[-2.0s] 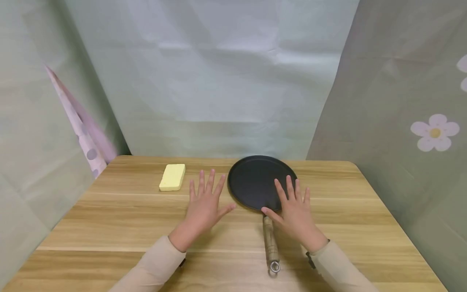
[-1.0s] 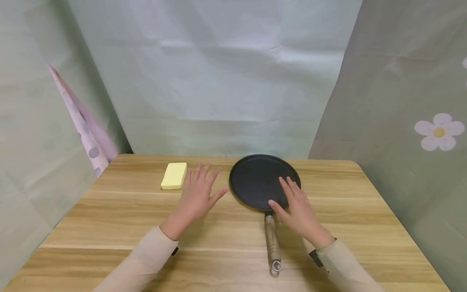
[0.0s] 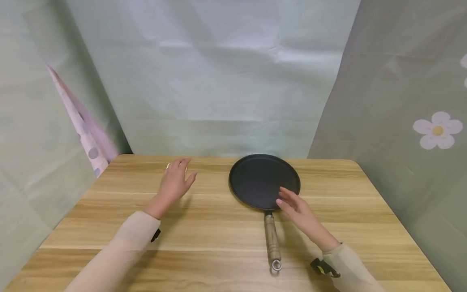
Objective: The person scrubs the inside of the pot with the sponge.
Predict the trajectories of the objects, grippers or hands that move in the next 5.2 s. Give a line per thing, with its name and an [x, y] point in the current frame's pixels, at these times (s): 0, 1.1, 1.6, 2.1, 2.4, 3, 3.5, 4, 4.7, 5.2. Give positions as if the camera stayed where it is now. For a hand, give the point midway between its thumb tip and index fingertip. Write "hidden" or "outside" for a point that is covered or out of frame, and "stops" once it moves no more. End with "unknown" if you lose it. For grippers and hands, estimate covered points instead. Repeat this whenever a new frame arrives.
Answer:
yellow sponge: [174, 174] [175, 175] [175, 175] [175, 175] [177, 174] [189, 171] [207, 170] [220, 174] [238, 182] [255, 186]
left hand: [185, 167] [171, 170] [173, 172] [174, 173] [174, 173] [185, 170] [202, 172] [215, 177] [232, 185] [249, 191]
right hand: [271, 195] [274, 219] [266, 222] [264, 227] stops

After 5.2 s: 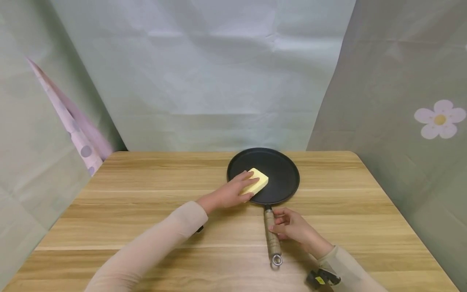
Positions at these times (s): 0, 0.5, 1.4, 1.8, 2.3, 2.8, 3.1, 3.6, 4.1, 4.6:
yellow sponge: [254, 182] [260, 188] [262, 191] [268, 192] [275, 192] [280, 191] [283, 189] [284, 189] [288, 191] [291, 187]
left hand: [248, 187] [254, 193] [255, 197] [261, 198] [268, 197] [275, 195] [279, 193] [280, 191] [283, 194] [287, 189]

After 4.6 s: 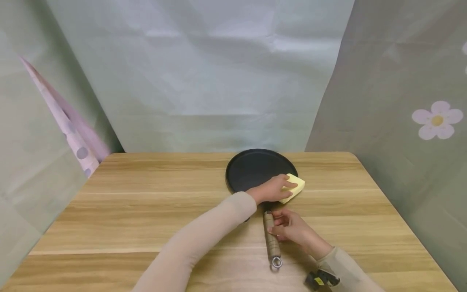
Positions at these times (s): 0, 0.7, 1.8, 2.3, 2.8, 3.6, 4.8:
yellow sponge: [290, 187] [292, 180] [289, 169] [285, 165] [282, 163] [270, 160] [254, 155]
left hand: [287, 190] [289, 182] [286, 171] [283, 166] [280, 164] [267, 162] [250, 157]

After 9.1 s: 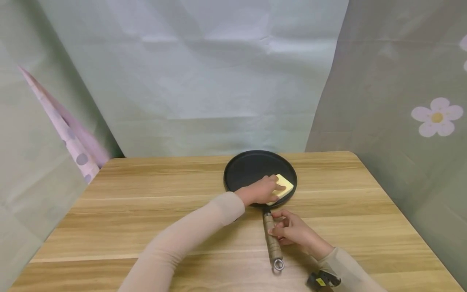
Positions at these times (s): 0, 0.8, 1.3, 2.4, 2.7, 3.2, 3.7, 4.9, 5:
yellow sponge: [279, 188] [280, 179] [275, 172] [251, 165] [245, 165] [245, 170] [246, 174] [256, 186] [257, 186]
left hand: [275, 194] [276, 182] [271, 174] [247, 166] [241, 166] [240, 172] [241, 178] [251, 192] [253, 192]

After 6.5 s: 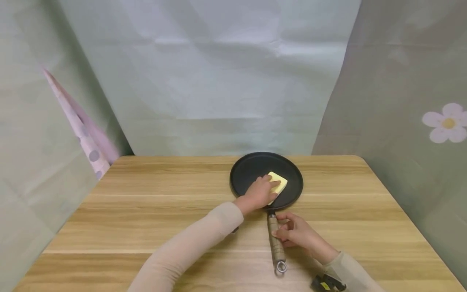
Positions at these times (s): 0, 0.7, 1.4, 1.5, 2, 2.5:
yellow sponge: [274, 186] [253, 173] [225, 167] [220, 168] [205, 171] [201, 173]
left hand: [271, 189] [249, 175] [221, 168] [217, 167] [201, 170] [198, 172]

